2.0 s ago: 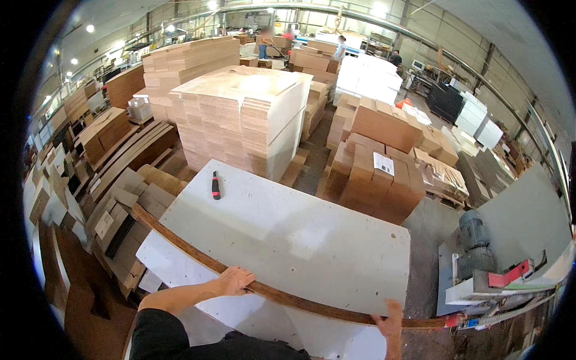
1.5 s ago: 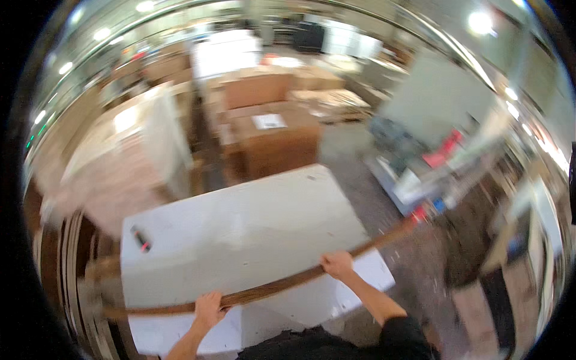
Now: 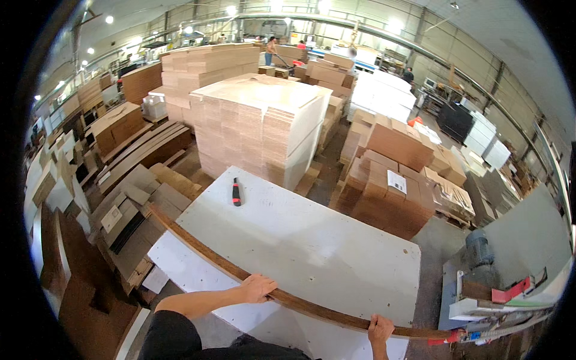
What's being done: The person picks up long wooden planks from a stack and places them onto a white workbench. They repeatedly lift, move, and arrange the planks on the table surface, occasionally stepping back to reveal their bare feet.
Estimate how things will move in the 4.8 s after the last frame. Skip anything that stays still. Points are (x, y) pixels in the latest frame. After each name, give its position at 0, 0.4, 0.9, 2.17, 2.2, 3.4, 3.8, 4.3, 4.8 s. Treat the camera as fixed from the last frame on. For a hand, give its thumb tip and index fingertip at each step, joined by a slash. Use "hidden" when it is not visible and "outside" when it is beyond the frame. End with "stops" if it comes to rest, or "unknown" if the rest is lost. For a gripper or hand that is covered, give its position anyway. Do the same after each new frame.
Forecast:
bundle of long brown wooden planks: (284, 298) (282, 297) (282, 297) (281, 297) (283, 298) (264, 287) (254, 278) stops
long brown wooden plank: (477, 291) (477, 291) (477, 291) (413, 272) (410, 272) (320, 269) (259, 269) (217, 269) hidden
left hand: (270, 299)/(272, 290) (271, 300)/(272, 290) (271, 300)/(273, 289) (270, 300)/(270, 289) (271, 301)/(270, 290) (274, 302)/(273, 290) (277, 300)/(278, 287) (279, 298)/(289, 276) (279, 302)/(291, 277)
right hand: (374, 316)/(375, 322) (375, 315)/(377, 323) (375, 316)/(376, 323) (434, 293)/(442, 283) (436, 291)/(445, 281) (385, 273)/(392, 276) (331, 280)/(337, 278) (301, 286)/(306, 283) (296, 289)/(298, 288)

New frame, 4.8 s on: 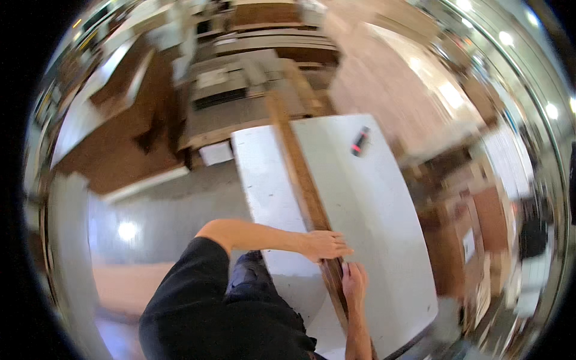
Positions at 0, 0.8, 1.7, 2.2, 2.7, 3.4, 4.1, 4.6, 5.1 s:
bundle of long brown wooden planks: (317, 225) (344, 299) (328, 272) (329, 268) (324, 261) (343, 297) (326, 260) stops
left hand: (320, 264)/(349, 253) (314, 244)/(335, 233) (315, 260)/(338, 247) (312, 260)/(326, 247) (317, 261)/(329, 251) (307, 253)/(318, 241) (316, 262)/(329, 250) stops
right hand: (345, 266)/(346, 267) outside outside outside (374, 344)/(372, 347) (377, 341)/(371, 344) (379, 345)/(374, 350) stops

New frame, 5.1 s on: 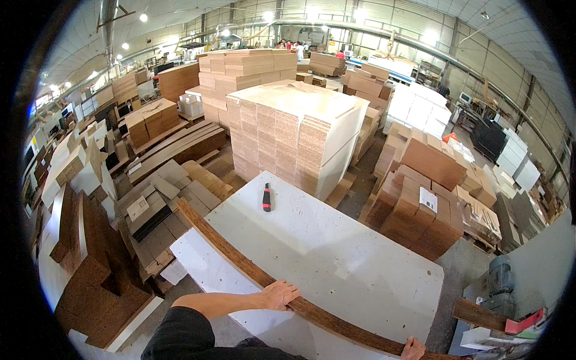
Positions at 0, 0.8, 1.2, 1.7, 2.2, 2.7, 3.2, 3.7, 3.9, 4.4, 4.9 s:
bundle of long brown wooden planks: (301, 306) (303, 305) (319, 316) (299, 307) (270, 283) (270, 282) (269, 282) (304, 306) (319, 321) (339, 341) (287, 297)
long brown wooden plank: (480, 316) (480, 316) (480, 316) (414, 275) (358, 276) (241, 258) (198, 247) hidden hidden hidden hidden
left hand: (291, 311)/(294, 296) (293, 310)/(294, 296) (287, 310)/(292, 295) (286, 310)/(293, 296) (293, 312)/(296, 298) (296, 308)/(302, 294) (299, 309)/(313, 286) (287, 310)/(297, 292) (282, 308)/(294, 294) (280, 315)/(285, 300) (291, 308)/(305, 293)
right hand: (408, 339)/(413, 340) (411, 339)/(411, 344) (420, 337)/(423, 335) (456, 309)/(465, 301) (428, 295)/(431, 297) (342, 285)/(346, 282) (314, 288)/(314, 285) (314, 325)/(321, 303) (318, 328)/(324, 313) (311, 330)/(319, 318) (323, 326)/(333, 312)

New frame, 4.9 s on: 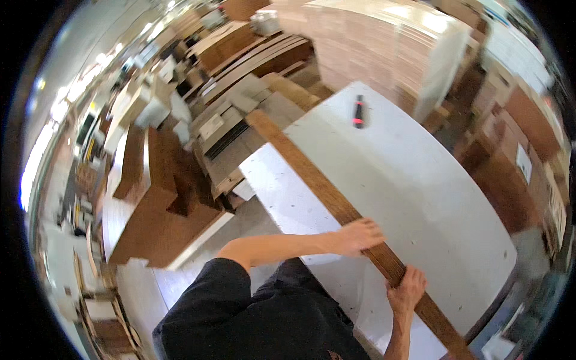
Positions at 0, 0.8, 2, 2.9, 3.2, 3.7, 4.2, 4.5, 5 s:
bundle of long brown wooden planks: (364, 238) (303, 160) (326, 216) (244, 267) (213, 283) (187, 321) (212, 355) outside outside
left hand: (366, 253)/(386, 240) (259, 130)/(270, 110) (219, 121)/(234, 99) (237, 99)/(259, 89) (250, 116)/(275, 107) (282, 224)/(304, 211) (324, 313)/(342, 297) (318, 351)/(331, 339) (308, 338)/(319, 329)
right hand: (391, 282)/(408, 269) (397, 291)/(424, 263) (396, 328)/(400, 305) (265, 319)/(290, 305) (229, 309)/(246, 303) (195, 317)/(211, 315) (199, 342)/(212, 341) (210, 356)/(221, 353) outside/(227, 358)

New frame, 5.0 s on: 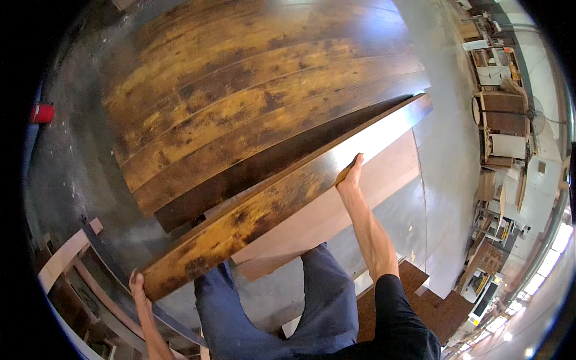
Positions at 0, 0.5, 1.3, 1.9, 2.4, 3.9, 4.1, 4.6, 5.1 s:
bundle of long brown wooden planks: (292, 192) (268, 188) (262, 184) (270, 168) (272, 183) stops
left hand: (137, 275)/(135, 271) (169, 220)/(165, 215) (158, 223)/(153, 222) (163, 219)/(155, 217) (170, 271)/(163, 262) outside stops
right hand: (360, 152)/(343, 150) (376, 139)/(363, 144) (355, 139)/(341, 144) (209, 210)/(206, 212) (212, 217)/(218, 220) unknown

